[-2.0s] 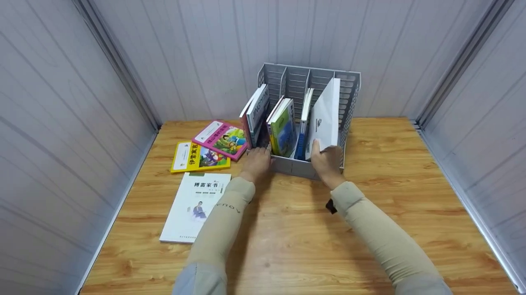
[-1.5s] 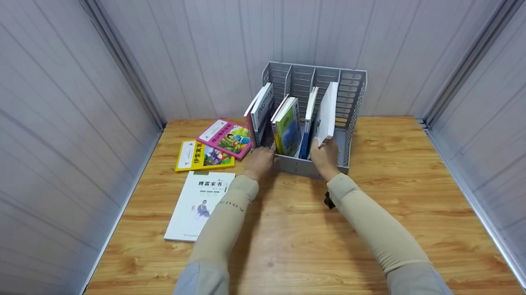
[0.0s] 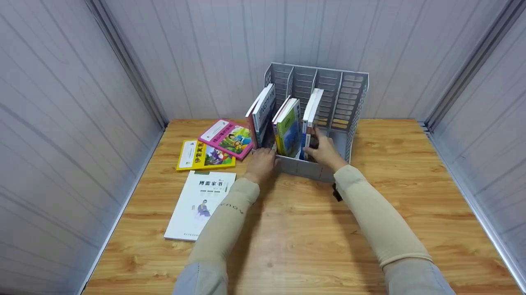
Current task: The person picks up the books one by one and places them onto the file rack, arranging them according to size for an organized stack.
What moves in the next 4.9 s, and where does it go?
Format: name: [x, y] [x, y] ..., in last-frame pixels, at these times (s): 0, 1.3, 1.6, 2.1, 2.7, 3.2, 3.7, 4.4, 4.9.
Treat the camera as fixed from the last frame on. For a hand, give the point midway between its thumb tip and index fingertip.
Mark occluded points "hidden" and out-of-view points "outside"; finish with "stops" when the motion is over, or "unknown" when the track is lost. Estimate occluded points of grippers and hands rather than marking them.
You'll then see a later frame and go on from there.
white book with seated figure on cover: [201, 205] [201, 205] [201, 205] [201, 205] [203, 206] [202, 206] [205, 206] [212, 200] [213, 194]
left hand: [275, 150] [269, 154] [250, 154] [208, 165] [201, 189] [200, 194] [195, 193] [204, 176] [207, 170]
right hand: [307, 135] [318, 136] [320, 144] [314, 158] [313, 166] stops

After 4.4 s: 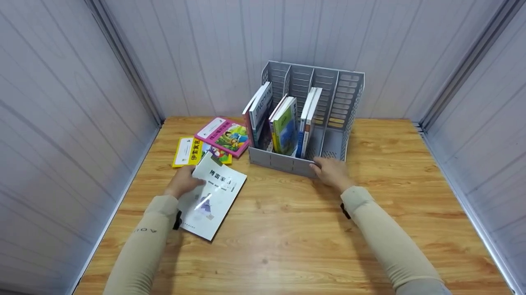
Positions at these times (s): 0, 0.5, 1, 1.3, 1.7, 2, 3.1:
white book with seated figure on cover: [208, 197] [208, 190] [209, 172] [207, 161] [209, 152] [210, 142] hidden
left hand: [200, 173] [203, 167] [196, 152] [192, 146] [195, 141] [197, 137] unknown

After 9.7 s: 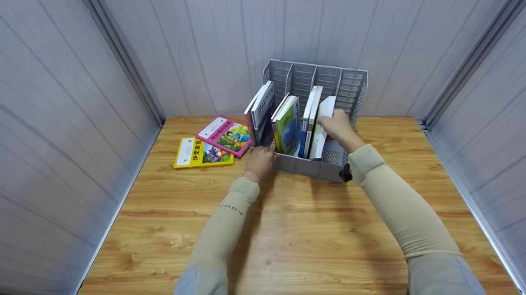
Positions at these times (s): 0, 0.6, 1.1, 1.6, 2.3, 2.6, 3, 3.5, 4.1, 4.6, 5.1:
left hand: [272, 152] [273, 151] [272, 151] [273, 151] [272, 152] [272, 152] [267, 152] [245, 152] [239, 152] [238, 153] [226, 162]
right hand: [319, 120] [317, 103] [318, 101] [316, 101] [324, 104] [328, 107] [329, 122] [324, 142] [313, 155] [313, 164] [314, 165]

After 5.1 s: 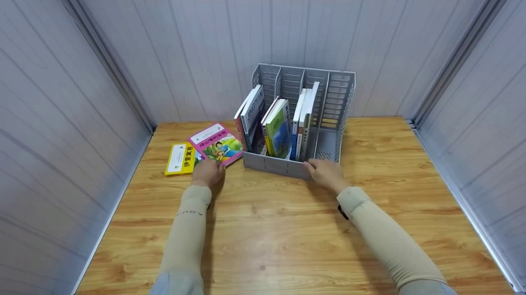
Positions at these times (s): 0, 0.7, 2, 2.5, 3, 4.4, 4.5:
pink children's book: [217, 145] [215, 152] [214, 150] [215, 149] [213, 139] [220, 114] [223, 115]
left hand: [218, 167] [207, 166] [210, 160] [206, 154] [203, 143] [207, 138] [207, 138]

